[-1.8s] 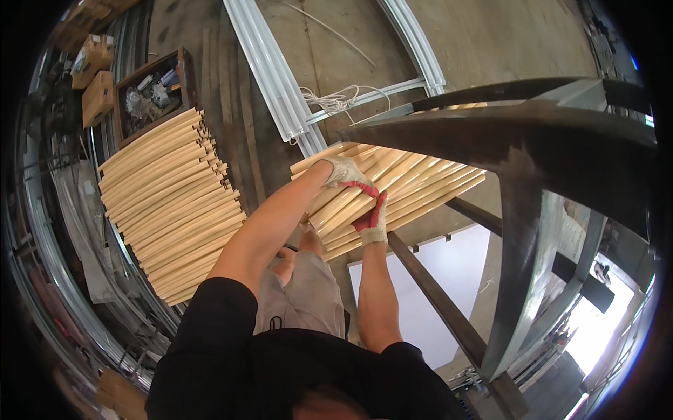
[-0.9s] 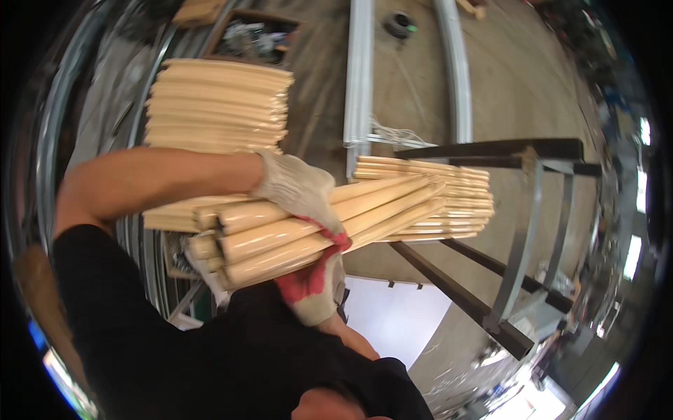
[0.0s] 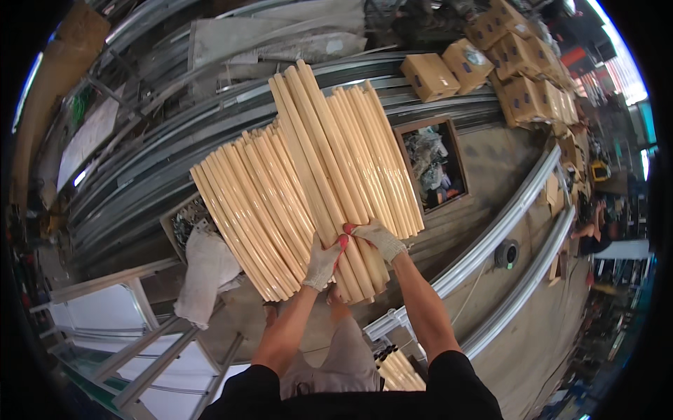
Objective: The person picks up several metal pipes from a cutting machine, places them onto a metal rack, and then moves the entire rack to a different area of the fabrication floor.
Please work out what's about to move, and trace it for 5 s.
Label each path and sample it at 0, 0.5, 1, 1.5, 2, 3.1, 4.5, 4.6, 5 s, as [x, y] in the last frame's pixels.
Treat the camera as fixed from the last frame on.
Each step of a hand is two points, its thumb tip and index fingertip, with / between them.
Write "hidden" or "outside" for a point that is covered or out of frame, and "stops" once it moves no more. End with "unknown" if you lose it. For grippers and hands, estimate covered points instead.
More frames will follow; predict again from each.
bundle of beige metal pipes: [328, 173] [325, 182] [323, 191] hidden hidden hidden hidden hidden hidden
bundle of beige metal pipes: hidden hidden hidden hidden [401, 401] [404, 402] [404, 410] [408, 412] outside
left hand: [344, 240]/[332, 227] [347, 232]/[342, 230] [342, 243]/[331, 239] [293, 317]/[288, 311] [395, 376]/[398, 369] [377, 399]/[385, 380] [382, 407]/[379, 391] [388, 411]/[386, 396] outside
right hand: [345, 229]/[348, 229] [353, 226]/[360, 216] [368, 266]/[374, 262] [326, 378]/[318, 376] [343, 388]/[339, 381] [369, 396]/[367, 384] [377, 407]/[376, 401] [385, 413]/[383, 408] outside

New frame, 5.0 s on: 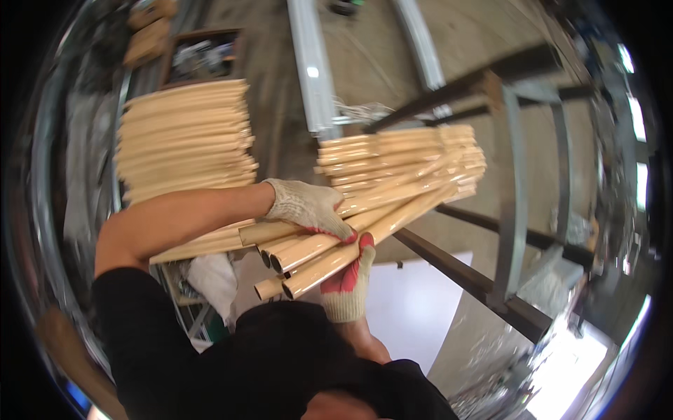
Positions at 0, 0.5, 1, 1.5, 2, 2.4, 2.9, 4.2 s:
bundle of beige metal pipes: [368, 215] [154, 332] [131, 231] [173, 180] [184, 176] hidden hidden hidden
left hand: [347, 239]/[339, 220] [150, 381]/[155, 356] [158, 259]/[150, 252] [209, 172]/[205, 176] [213, 176]/[206, 181] [209, 182]/[202, 181] [249, 218]/[245, 208] [364, 167]/[355, 145]
right hand: [370, 238]/[345, 220] [152, 361]/[146, 356] [148, 257]/[153, 247] [198, 175]/[196, 158] [216, 169]/[214, 158] [282, 193]/[286, 190] [333, 261]/[331, 264] [367, 217]/[361, 219]

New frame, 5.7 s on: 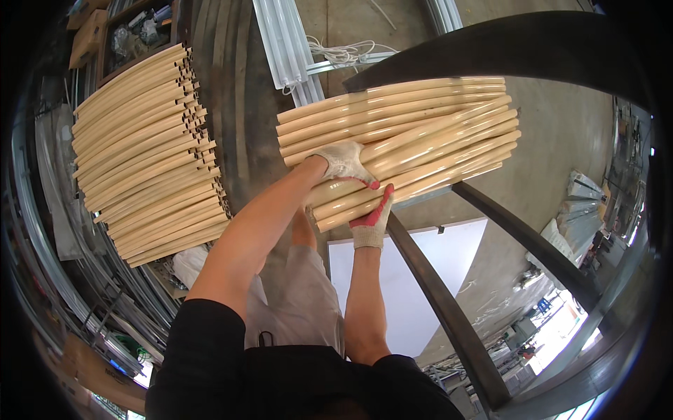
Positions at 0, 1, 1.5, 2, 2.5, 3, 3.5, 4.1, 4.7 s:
bundle of beige metal pipes: [415, 157] [418, 161] [321, 289] [148, 391] [116, 298] [157, 214] [160, 218] hidden hidden
left hand: [372, 187]/[363, 162] [392, 192]/[368, 174] [286, 333]/[281, 274] outside/[151, 405] [142, 315]/[141, 306] [188, 209]/[189, 209] [180, 214]/[180, 221] [181, 223]/[181, 224] [377, 100]/[359, 83]
right hand: [396, 186]/[376, 179] [400, 187]/[375, 178] [299, 324]/[264, 306] [158, 414]/[157, 410] [130, 319]/[134, 306] [175, 216]/[172, 203] [181, 204]/[171, 193] [321, 247]/[328, 242] [386, 177]/[366, 171]

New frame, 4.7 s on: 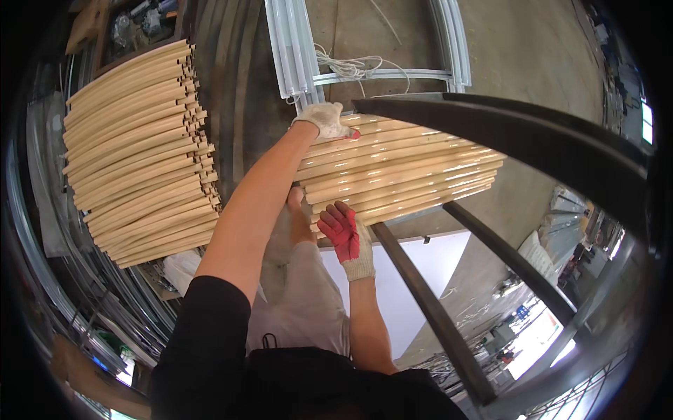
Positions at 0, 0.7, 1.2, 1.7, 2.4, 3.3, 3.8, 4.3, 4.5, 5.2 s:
bundle of beige metal pipes: [394, 147] [388, 146] [397, 142] [396, 142] [432, 199] [117, 408] [79, 265] [123, 215] stops
left hand: [354, 136]/[338, 115] [353, 136]/[345, 123] [360, 137]/[344, 129] [369, 142]/[361, 130] [410, 219]/[388, 196] outside/[128, 401] [113, 268]/[117, 260] [160, 202]/[161, 201] [152, 207]/[154, 206] [161, 229]/[170, 233]
right hand: [357, 215]/[338, 206] [361, 176]/[353, 176] [371, 172]/[359, 171] [393, 156]/[367, 149] [418, 218]/[400, 209] [133, 419]/[132, 407] [91, 276]/[95, 264] [137, 209]/[139, 193] [143, 206]/[139, 186] [164, 217]/[156, 196]

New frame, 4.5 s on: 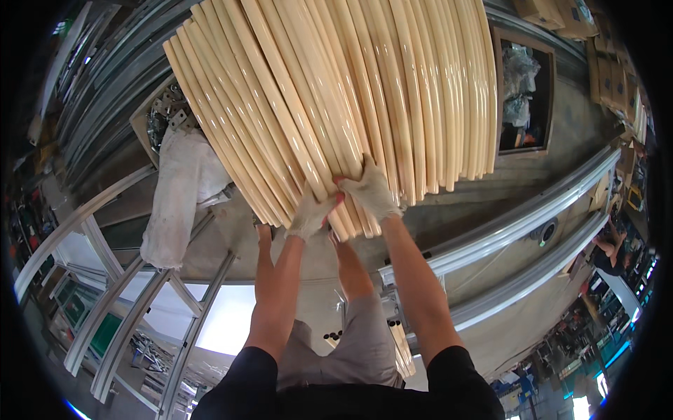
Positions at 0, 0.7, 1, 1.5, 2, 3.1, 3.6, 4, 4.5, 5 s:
bundle of beige metal pipes: [402, 350] [402, 350] [402, 350] [402, 350] [392, 351] [395, 356] [394, 360] [395, 366] [393, 366] [400, 384]
left hand: [334, 195]/[323, 178] [297, 211]/[290, 219] [277, 275]/[269, 274] [404, 350]/[411, 343] [403, 342]/[403, 321] [389, 352]/[398, 334] [394, 357]/[388, 344] [389, 365]/[384, 347] [384, 366]/[379, 347] [393, 387]/[387, 366]
right hand: [339, 183]/[358, 153] [342, 247]/[372, 232] [325, 329]/[334, 321] [331, 351]/[326, 340] [354, 351]/[350, 330] [362, 344]/[363, 337] [371, 358]/[367, 346] [375, 366]/[371, 354] [372, 368]/[367, 356] [380, 388]/[384, 377]

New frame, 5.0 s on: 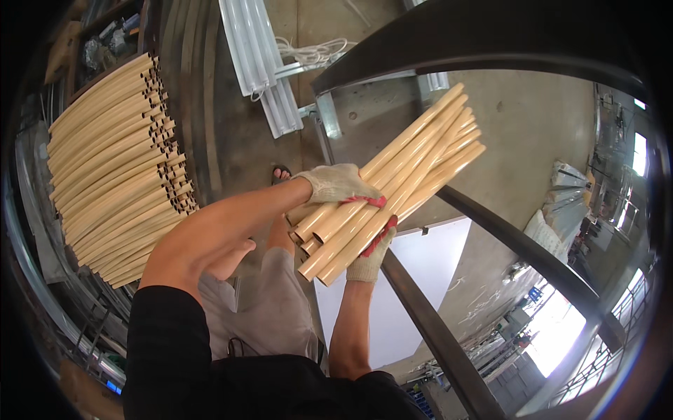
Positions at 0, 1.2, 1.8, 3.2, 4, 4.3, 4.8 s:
bundle of beige metal pipes: [394, 184] outside [48, 268] [90, 194] hidden hidden hidden
right hand: [396, 222]/[377, 204] outside/[139, 418] [49, 256]/[62, 240] [116, 148]/[115, 133] [277, 326]/[285, 316] [332, 360]/[332, 350] [399, 380]/[410, 359]

